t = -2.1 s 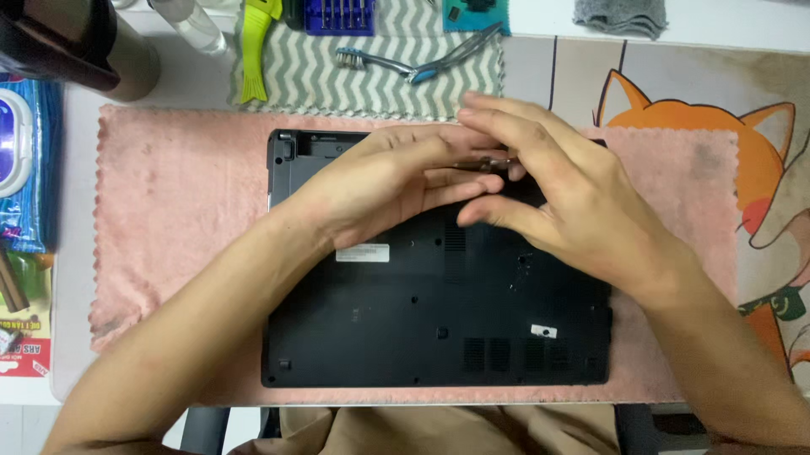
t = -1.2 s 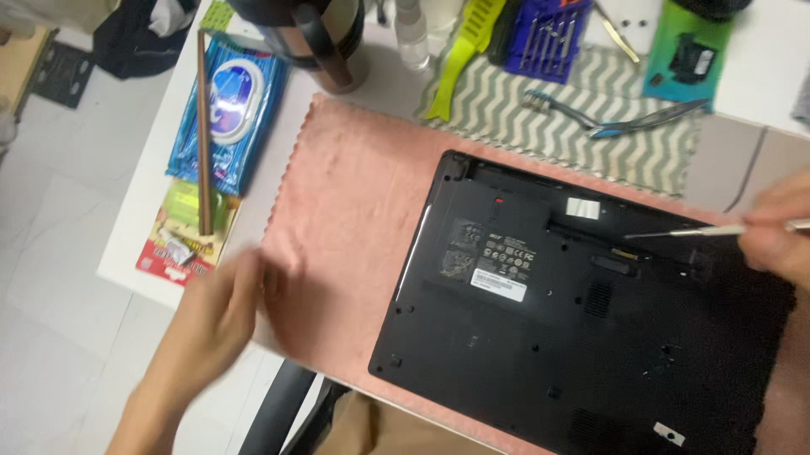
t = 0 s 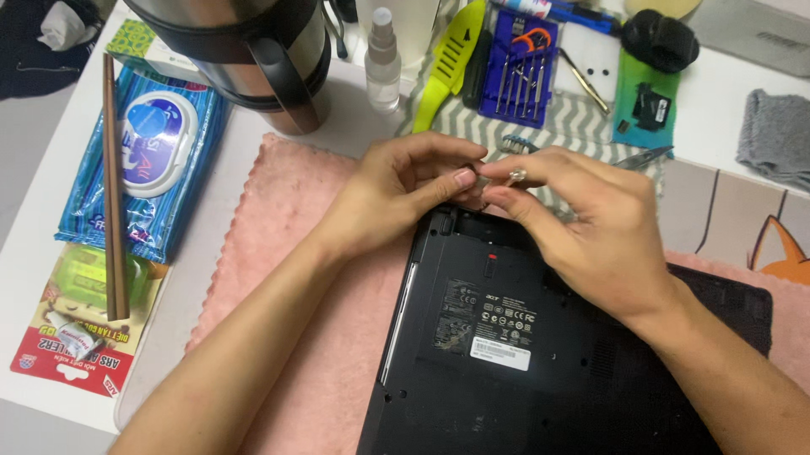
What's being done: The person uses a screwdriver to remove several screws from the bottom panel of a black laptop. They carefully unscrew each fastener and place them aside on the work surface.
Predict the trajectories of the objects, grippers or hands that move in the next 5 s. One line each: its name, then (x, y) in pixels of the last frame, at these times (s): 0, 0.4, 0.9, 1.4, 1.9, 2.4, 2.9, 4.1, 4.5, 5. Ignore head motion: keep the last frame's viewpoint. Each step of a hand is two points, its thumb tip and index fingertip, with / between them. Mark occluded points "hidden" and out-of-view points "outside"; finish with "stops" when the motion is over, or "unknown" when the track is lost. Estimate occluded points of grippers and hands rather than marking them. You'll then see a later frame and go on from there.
left hand: (470, 179)/(482, 156) (466, 186)/(491, 163) (465, 198)/(490, 184) (465, 205)/(485, 194) (463, 197)/(481, 189) (464, 202)/(487, 189) (467, 202)/(488, 183) (454, 191)/(472, 182) (453, 203)/(464, 194) (460, 211)/(443, 219)
right hand: (486, 200)/(482, 169) (480, 193)/(487, 172) (477, 192)/(495, 178) (474, 192)/(481, 186) (464, 198)/(478, 157) (474, 183)/(482, 155) (487, 195)/(481, 170) (487, 207)/(525, 203) (468, 207)/(473, 209) (468, 206)/(454, 196)

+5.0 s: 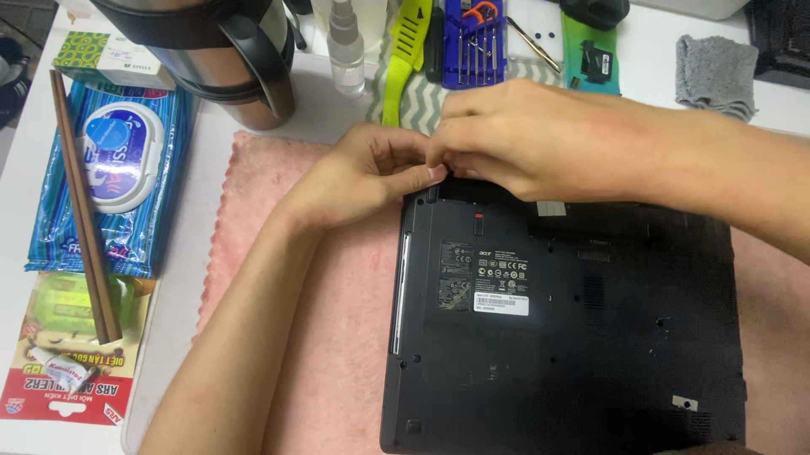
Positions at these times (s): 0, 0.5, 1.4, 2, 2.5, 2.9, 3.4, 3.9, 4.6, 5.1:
silver precision screwdriver: hidden hidden (611, 152) (596, 162) (582, 159) hidden hidden hidden hidden (572, 151)
dark metal screwdriver with round cap: hidden hidden hidden (501, 185) (502, 189) (500, 189) (495, 192) (503, 190) (526, 187) (542, 185)
left hand: (444, 174)/(430, 183) (449, 176)/(461, 171) (480, 184)/(492, 173) (513, 206)/(508, 174) (514, 202)/(509, 186) (513, 201)/(506, 189) (511, 207)/(505, 192) (515, 204)/(512, 189) (551, 205)/(553, 162) (544, 203)/(548, 172)
right hand: (451, 167)/(437, 161) (449, 179)/(469, 157) (577, 178)/(565, 168) (570, 179)/(566, 165) (552, 173)/(576, 167) (565, 169)/(610, 189) (567, 182)/(601, 181) (564, 170)/(582, 189) (533, 182)/(603, 175) (561, 180)/(564, 172)

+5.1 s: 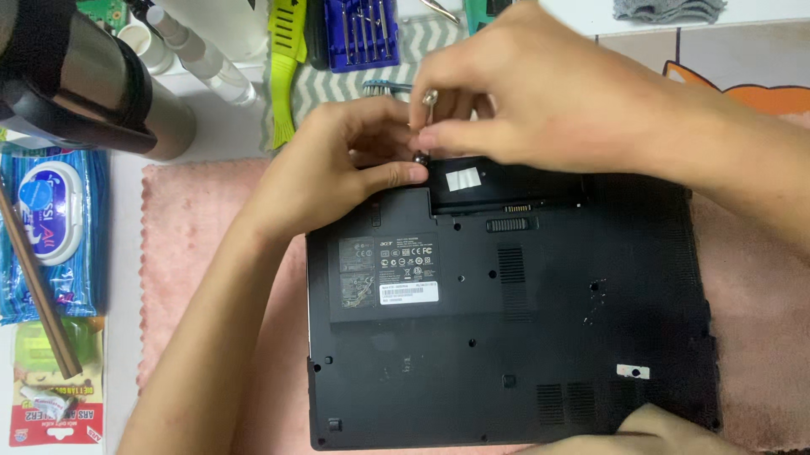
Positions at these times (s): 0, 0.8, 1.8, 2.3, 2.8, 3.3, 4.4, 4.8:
silver precision screwdriver: (429, 118) (570, 102) (542, 124) (517, 115) (516, 119) (520, 123) (531, 105) (520, 110)
dark metal screwdriver with round cap: (420, 159) (484, 135) (480, 158) (466, 143) (469, 150) (479, 154) (494, 159) (495, 158)
left hand: (428, 177)/(423, 144) (493, 156)/(504, 124) (501, 186)/(502, 152) (489, 161)/(476, 139) (489, 171)/(483, 145) (491, 171)/(483, 147) (501, 173)/(507, 143) (502, 173)/(507, 148)
right hand: (424, 152)/(428, 142) (576, 81)/(578, 83) (515, 131)/(531, 104) (490, 132)/(526, 123) (509, 121)/(502, 122) (505, 117)/(524, 85) (517, 108)/(528, 65) (511, 119)/(514, 74)

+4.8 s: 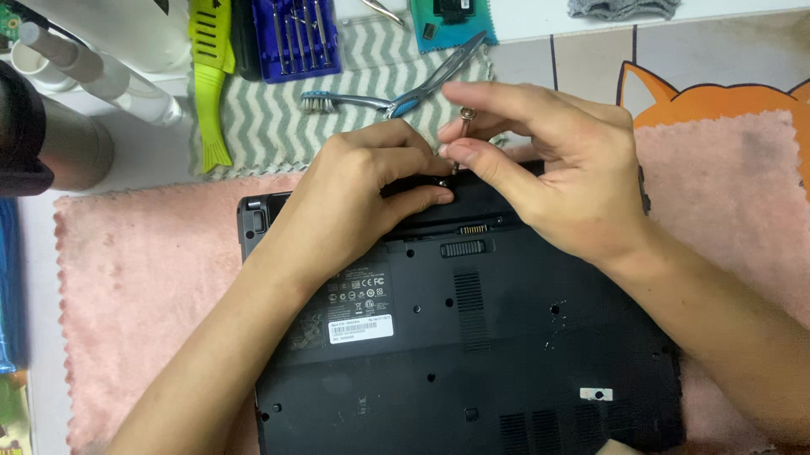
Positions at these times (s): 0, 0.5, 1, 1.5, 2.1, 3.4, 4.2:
silver precision screwdriver: (462, 135) (546, 82) (582, 105) (555, 136) (554, 144) (546, 132) hidden
dark metal screwdriver with round cap: (443, 182) (452, 182) (435, 148) (444, 171) (439, 174) (448, 168) (453, 168)
left hand: (451, 197)/(455, 170) (458, 195)/(461, 171) (445, 167)/(448, 142) (457, 193)/(458, 166) (449, 191)/(452, 173) (457, 186)/(461, 165) (462, 190)/(466, 166)
right hand: (453, 144)/(452, 97) (548, 49)/outside (566, 108)/(590, 66) (545, 147)/(564, 127) (554, 151)/(559, 143) (530, 142)/(586, 138) (554, 148)/(525, 151)

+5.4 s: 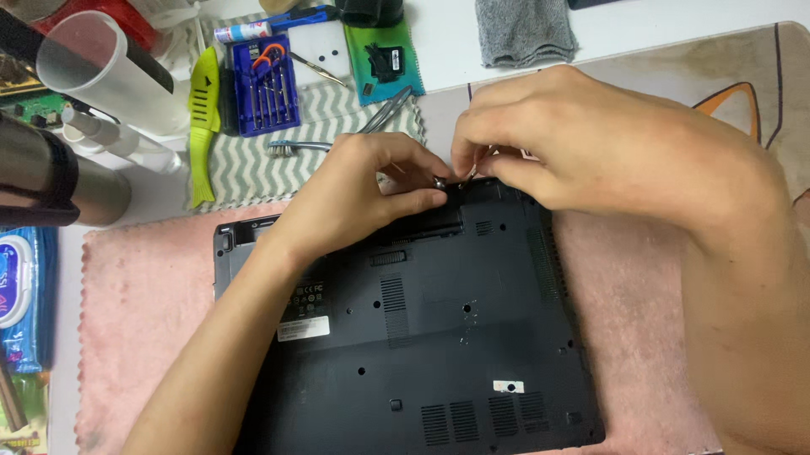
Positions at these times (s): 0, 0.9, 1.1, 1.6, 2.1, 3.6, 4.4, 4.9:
dark metal screwdriver with round cap: (438, 182) (410, 164) (410, 168) (434, 188) (430, 188) hidden hidden hidden
left hand: (442, 201)/(451, 181) (416, 176)/(429, 161) (411, 181)/(430, 171) (444, 207)/(440, 185) (443, 203)/(441, 186) (459, 202)/(459, 197) (436, 204)/(443, 203) (422, 201)/(432, 199)
right hand: (500, 159)/(481, 180) (505, 155)/(491, 172) (497, 157)/(505, 175) (482, 172)/(513, 179) (507, 174)/(513, 189) (510, 196)/(509, 194) (519, 164)/(515, 188) (523, 130)/(552, 146)

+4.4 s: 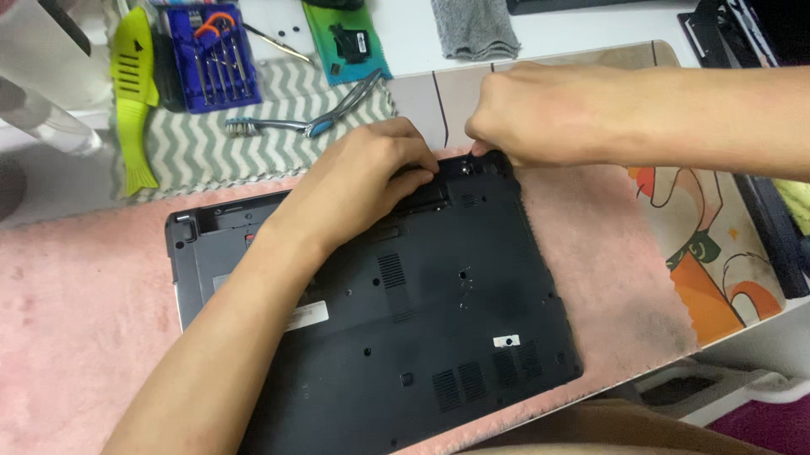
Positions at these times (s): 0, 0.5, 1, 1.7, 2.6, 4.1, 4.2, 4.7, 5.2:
silver precision screwdriver: hidden hidden hidden hidden hidden (513, 93) (499, 102) (498, 111) (480, 126)
left hand: (428, 175)/(433, 174) (410, 174)/(419, 173) (415, 175)/(426, 172) (418, 172)/(431, 168) (423, 172)/(433, 160) (441, 168)/(448, 156) (434, 165)/(440, 154) (425, 146)/(438, 137) (427, 160)/(438, 134)
right hand: (502, 136)/(491, 161) (496, 109)/(521, 123) (468, 153)/(519, 155) (477, 114)/(500, 128) (479, 133)/(476, 129) (493, 96)/(499, 90) (484, 114)/(493, 104) (471, 127)/(482, 117) (484, 133)/(473, 124)

